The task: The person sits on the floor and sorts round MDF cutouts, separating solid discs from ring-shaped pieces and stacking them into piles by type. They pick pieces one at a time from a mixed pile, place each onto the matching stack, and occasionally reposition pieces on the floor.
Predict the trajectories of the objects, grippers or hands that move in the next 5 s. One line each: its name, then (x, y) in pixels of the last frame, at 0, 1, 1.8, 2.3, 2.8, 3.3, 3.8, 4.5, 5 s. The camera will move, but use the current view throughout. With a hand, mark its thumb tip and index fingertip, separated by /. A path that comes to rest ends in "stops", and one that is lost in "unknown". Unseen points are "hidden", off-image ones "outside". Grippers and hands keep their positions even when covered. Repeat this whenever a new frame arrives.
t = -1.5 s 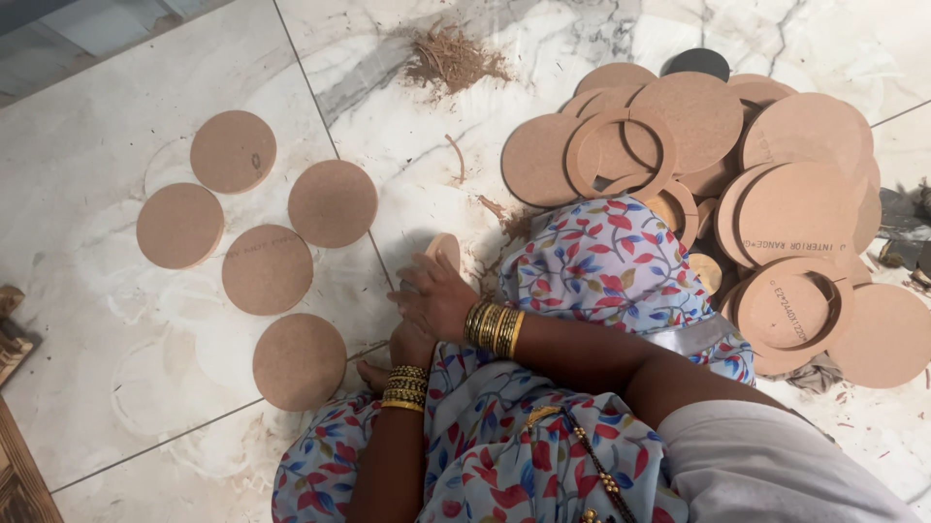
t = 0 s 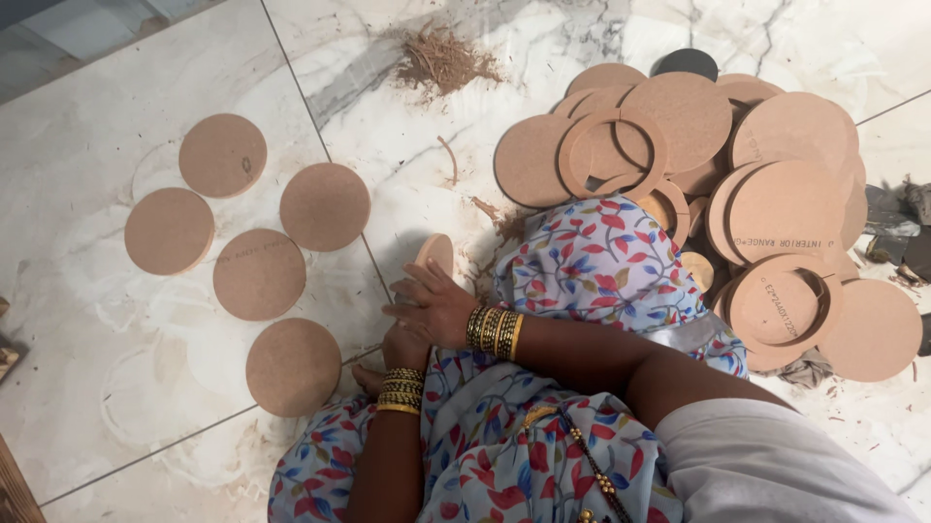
plain MDF disc: (433, 261) (401, 287) (400, 307) (379, 320) (396, 305) (413, 290) (450, 282) (433, 275) (424, 269)
dark sandpaper piece: hidden hidden (455, 211) (411, 309) (421, 295) (440, 263) (455, 237) (440, 223) hidden
left hand: (435, 313)/(419, 305) (369, 304)/(390, 298) (344, 316)/(363, 294) (335, 319)/(350, 290) (352, 306)/(365, 286) (430, 292)/(424, 273) (447, 306)/(434, 301) (434, 303)/(421, 301) (432, 301)/(417, 296)
right hand: (400, 323)/(383, 304) (411, 252)/(411, 216) (486, 187)/(446, 174) (409, 330)/(392, 294) (421, 324)/(404, 294) (412, 252)/(405, 234) (445, 232)/(433, 229) (442, 213)/(428, 227) (403, 267)/(392, 257)

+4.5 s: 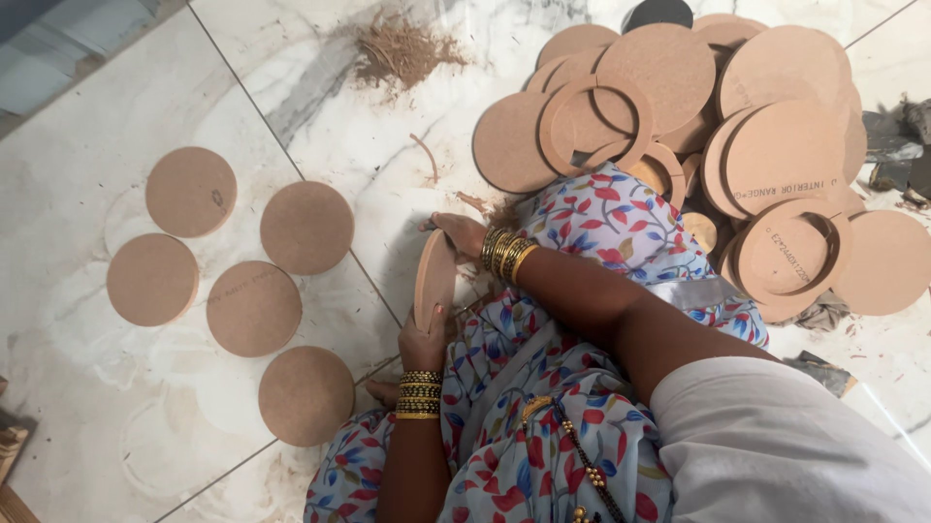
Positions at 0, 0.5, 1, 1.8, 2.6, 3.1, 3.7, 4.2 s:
plain MDF disc: (435, 280) (425, 278) (425, 292) (439, 262) (455, 266) (753, 100) (712, 97) (715, 95)
dark sandpaper piece: (432, 224) hidden hidden hidden (489, 203) (817, 128) (731, 110) (516, 161)
left hand: (440, 308)/(427, 306) (438, 306)/(422, 302) (437, 308)/(421, 308) (443, 312)/(423, 304) (436, 316)/(414, 288) (421, 319)/(399, 296) (383, 315)/(352, 298) (299, 365)/(277, 369)
right hand: (433, 214)/(421, 230) (403, 280)/(390, 270) (408, 265)/(399, 259) (408, 311)/(394, 296) (476, 224)/(470, 189) (764, 130)/(820, 112) (722, 111)/(753, 72) (509, 161)/(501, 146)

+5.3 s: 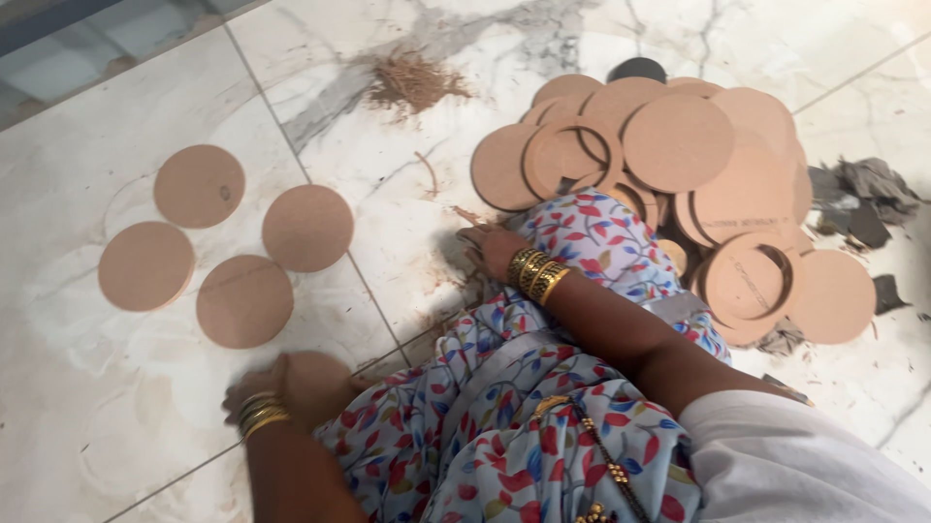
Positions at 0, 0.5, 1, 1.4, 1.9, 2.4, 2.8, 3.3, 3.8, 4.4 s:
brown MDF disc: (305, 389) (335, 342) (434, 292) (430, 288) (424, 290) (423, 289) (426, 298) (425, 275) (425, 295) (423, 296)
dark sandpaper piece: (468, 240) (469, 229) (442, 244) hidden hidden hidden (414, 247) (415, 243) (416, 239) (403, 239)
left hand: (289, 349)/(252, 377) (323, 340)/(300, 351) (429, 304)/(413, 301) (422, 309)/(418, 315) (421, 318)/(413, 321) (428, 314)/(414, 309) (431, 317)/(414, 314) (437, 316)/(417, 307) (430, 316)/(414, 311) (427, 311)/(408, 304)
right hand: (466, 252)/(463, 232) (452, 247)/(457, 219) (445, 235)/(428, 234) (408, 303)/(392, 292) (403, 325)/(389, 312) (409, 287)/(403, 288) (408, 253)/(401, 258) (401, 308)/(394, 298) (415, 232)/(403, 240) (396, 233)/(384, 240)

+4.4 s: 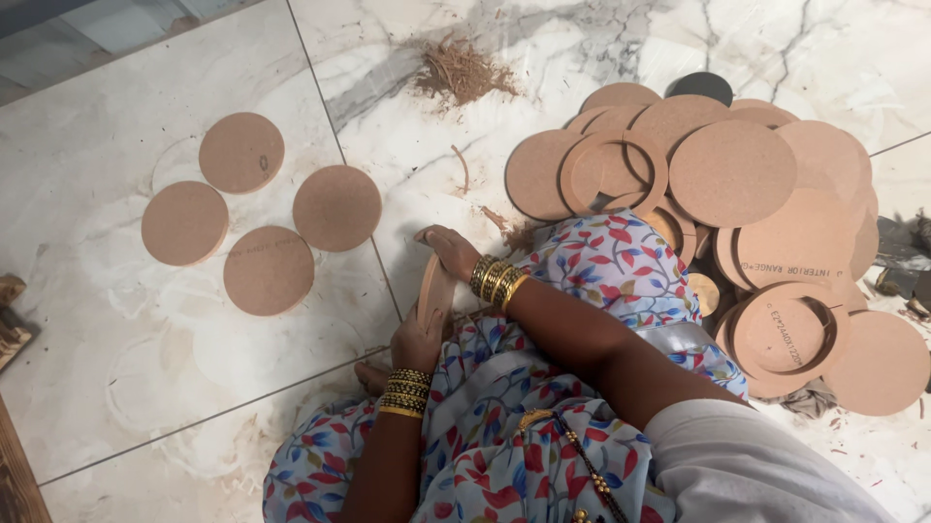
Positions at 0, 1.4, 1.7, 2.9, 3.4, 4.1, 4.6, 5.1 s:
brown MDF disc: (435, 296) (437, 297) (445, 277) (434, 303) (442, 296) (437, 298) (445, 290) (441, 303)
dark sandpaper piece: (425, 235) (436, 234) hidden hidden (458, 238) hidden hidden hidden
right hand: (419, 230)/(406, 234) (436, 251)/(422, 246) (404, 308)/(398, 298) (424, 262)/(421, 264) (450, 222)/(440, 229) (421, 262)/(417, 263) (420, 272)/(408, 269) (420, 246)/(413, 251)

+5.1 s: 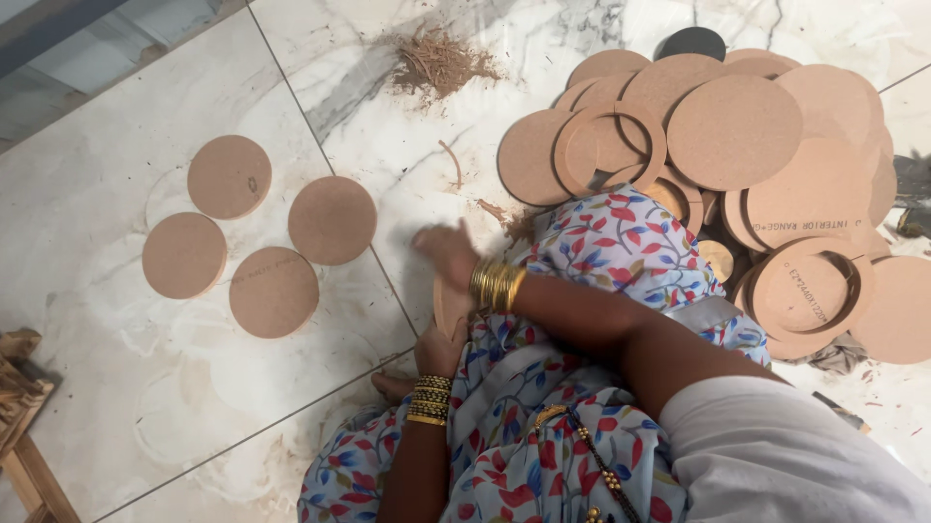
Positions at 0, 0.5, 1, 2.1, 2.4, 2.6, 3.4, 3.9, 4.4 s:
brown MDF disc: (451, 302) (452, 296) (455, 296) (463, 280) (463, 294) (462, 297) (456, 298) stops
dark sandpaper piece: hidden (425, 237) (425, 236) (446, 229) (451, 227) (448, 227) (451, 230) (453, 233) (453, 246)
right hand: (422, 248)/(416, 254) (422, 240)/(416, 242) (419, 235)/(418, 248) (409, 323)/(407, 321) (443, 228)/(441, 233) (443, 234)/(441, 235) (419, 299)/(406, 273) (441, 232)/(433, 228) (427, 238)/(419, 234)

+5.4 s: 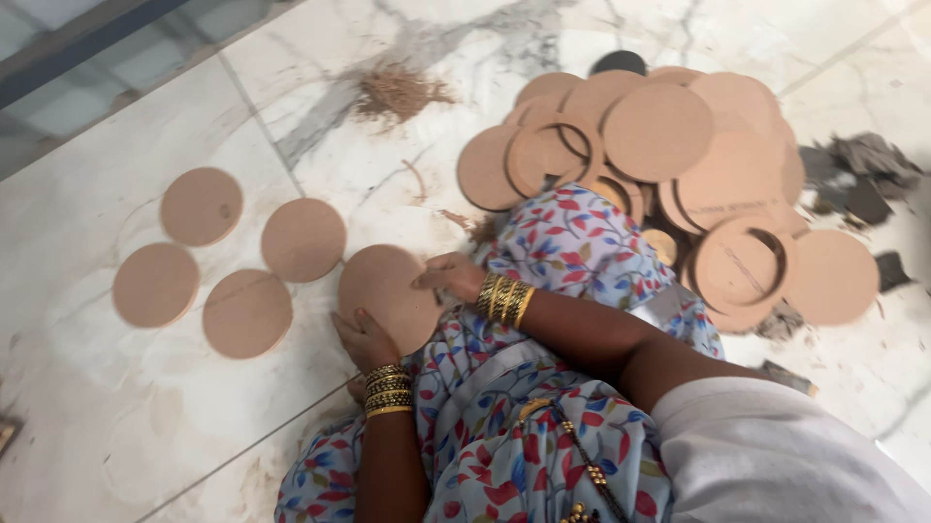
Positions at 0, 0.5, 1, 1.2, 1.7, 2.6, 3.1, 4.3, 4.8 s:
brown MDF disc: (387, 298) (504, 153) (745, 153) (744, 177) (744, 177) hidden hidden hidden hidden
MDF disc with oval mark: (201, 206) (201, 206) (201, 206) (201, 206) (201, 206) (201, 206) (209, 200) (294, 245) (294, 245)
plain MDF disc: (156, 285) (156, 285) (156, 285) (156, 285) (156, 285) (156, 285) (156, 285) (163, 282) (222, 340)
dark sandpaper piece: (425, 279) (560, 234) (686, 192) (655, 169) (474, 220) (441, 258) hidden hidden (445, 267)
left hand: (361, 312)/(337, 313) (390, 314)/(347, 304) (409, 319)/(382, 302) (415, 316)/(386, 301) (422, 314)/(391, 302) (282, 219)/(239, 214) (235, 203)/(164, 201) (203, 250)/(149, 245) (260, 308)/(209, 303)
right hand: (417, 285)/(422, 292) (536, 167)/(529, 169) (703, 163)/(694, 164) (672, 134)/(660, 141) (463, 194)/(455, 190) (430, 254)/(429, 242) (425, 259)/(427, 255) (443, 276)/(443, 271) (437, 280)/(437, 264)

